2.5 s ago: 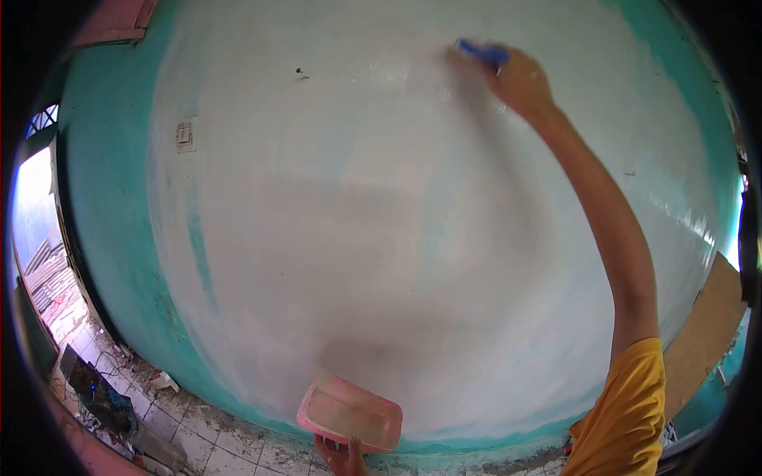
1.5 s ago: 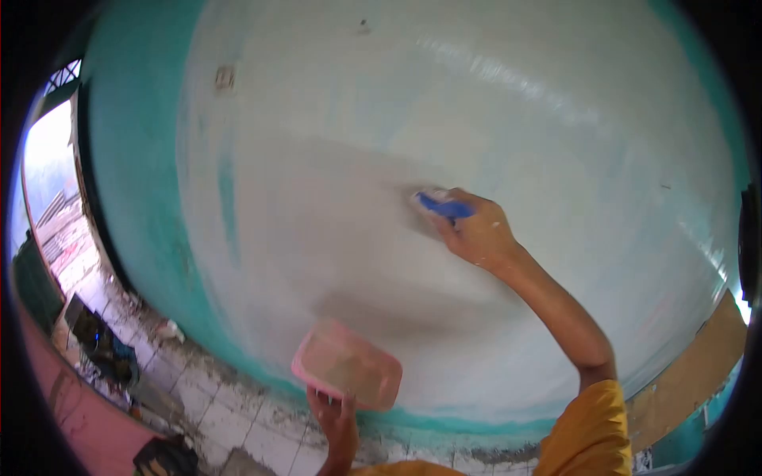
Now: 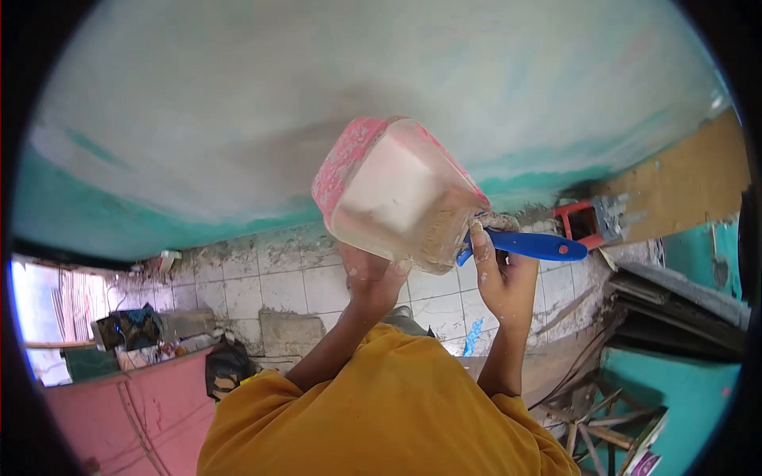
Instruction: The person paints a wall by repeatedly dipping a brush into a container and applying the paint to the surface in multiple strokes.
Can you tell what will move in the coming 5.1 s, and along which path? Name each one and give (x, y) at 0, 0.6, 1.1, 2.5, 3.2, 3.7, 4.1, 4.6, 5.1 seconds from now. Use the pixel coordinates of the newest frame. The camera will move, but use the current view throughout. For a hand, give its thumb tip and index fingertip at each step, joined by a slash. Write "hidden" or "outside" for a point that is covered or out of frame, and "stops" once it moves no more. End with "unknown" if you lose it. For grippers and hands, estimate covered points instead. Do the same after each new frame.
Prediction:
blue-handled paintbrush: (498, 242) (573, 206) (586, 186) (671, 159) (707, 120) hidden hidden hidden hidden
pink plastic paint container: (399, 194) (495, 146) (526, 135) (620, 138) (662, 141) (670, 142) (675, 141) stops
left hand: (407, 262)/(359, 213) (489, 179)/(458, 144) (526, 153)/(498, 128) (620, 133)/(607, 128) (665, 141)/(652, 135) (674, 147)/(660, 137) (679, 150)/(667, 142) stops
right hand: (473, 237)/(477, 230) (572, 194)/(564, 200) (589, 178)/(580, 180) (675, 157)/(671, 156) (710, 123)/(707, 117) unknown

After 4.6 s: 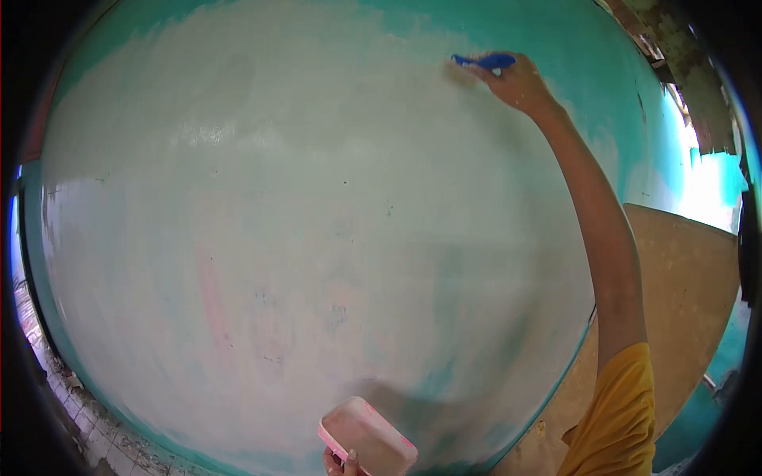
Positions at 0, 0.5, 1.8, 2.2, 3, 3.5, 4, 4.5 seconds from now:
blue-handled paintbrush: (479, 64) (478, 135) (513, 86) (515, 132) (528, 113) (500, 256) (486, 392) outside
pink plastic paint container: (368, 438) (362, 437) (393, 449) (407, 452) (411, 463) (393, 471) (384, 452) outside
left hand: (350, 452)/(342, 442) (345, 450)/(338, 441) (383, 463)/(367, 460) (394, 464)/(378, 457) outside/(389, 472) outside (374, 470)/(351, 459) outside
right hand: (471, 72)/(478, 68) (474, 133)/(482, 127) (507, 89)/(510, 84) (509, 138)/(510, 132) (523, 114)/(524, 108) (501, 258)/(502, 246) (479, 388)/(475, 379) outside

